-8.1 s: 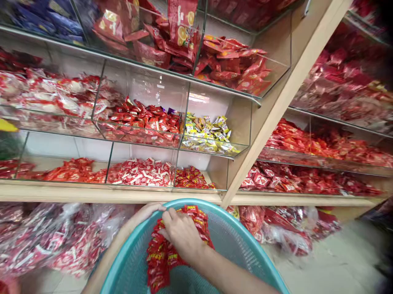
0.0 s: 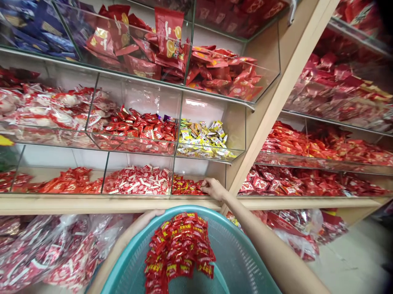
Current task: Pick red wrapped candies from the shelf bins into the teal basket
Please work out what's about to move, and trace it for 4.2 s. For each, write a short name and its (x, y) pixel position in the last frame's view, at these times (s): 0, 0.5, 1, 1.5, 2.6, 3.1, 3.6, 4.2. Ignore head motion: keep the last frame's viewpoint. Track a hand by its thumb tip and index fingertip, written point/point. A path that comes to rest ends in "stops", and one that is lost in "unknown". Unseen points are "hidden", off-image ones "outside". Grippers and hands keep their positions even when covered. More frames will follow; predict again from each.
teal plastic basket: hidden (186, 266) (186, 269) (187, 263) hidden hidden (192, 256) (190, 259)
red wrapped candy: (204, 185) (198, 221) (177, 235) hidden hidden hidden hidden hidden
right hand: (202, 189)/(203, 189) (201, 225)/(197, 216) (178, 241)/(175, 236) (174, 243)/(170, 238) (189, 239)/(191, 233) (196, 238)/(198, 230) (209, 182)/(202, 178) (204, 186)/(200, 183)

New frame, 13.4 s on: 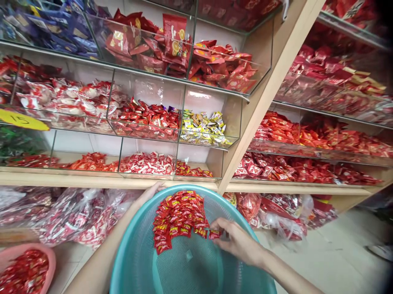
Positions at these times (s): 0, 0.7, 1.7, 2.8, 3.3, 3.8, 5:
teal plastic basket: hidden (191, 252) (186, 220) (191, 218) (190, 230) (189, 244) (190, 226)
red wrapped candy: (214, 234) (181, 245) hidden hidden hidden hidden hidden
red wrapped candy: hidden hidden hidden (202, 162) (196, 249) (185, 246) hidden
right hand: (216, 239)/(213, 233) (182, 258)/(180, 248) (185, 217)/(189, 211) (205, 165)/(204, 164) (206, 253)/(200, 250) (193, 251)/(188, 245) (170, 253)/(180, 236)

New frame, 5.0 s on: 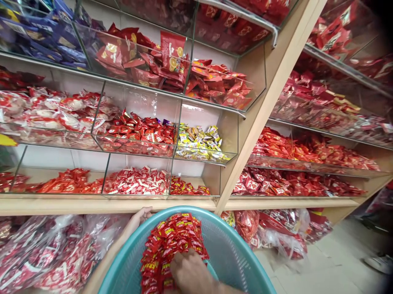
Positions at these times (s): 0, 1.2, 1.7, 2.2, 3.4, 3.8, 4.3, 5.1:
teal plastic basket: (187, 261) (187, 267) (185, 288) hidden (189, 268) (176, 249) (184, 257) (187, 288)
red wrapped candy: hidden (183, 183) (202, 275) (195, 276) hidden hidden hidden hidden
red wrapped candy: hidden hidden hidden hidden hidden (185, 185) (212, 206) (181, 274)
right hand: outside/(174, 274) (184, 185)/(186, 183) (207, 279)/(206, 274) (202, 284)/(197, 277) (190, 200)/(193, 201) (183, 190)/(182, 182) (211, 207)/(211, 201) (180, 286)/(179, 271)

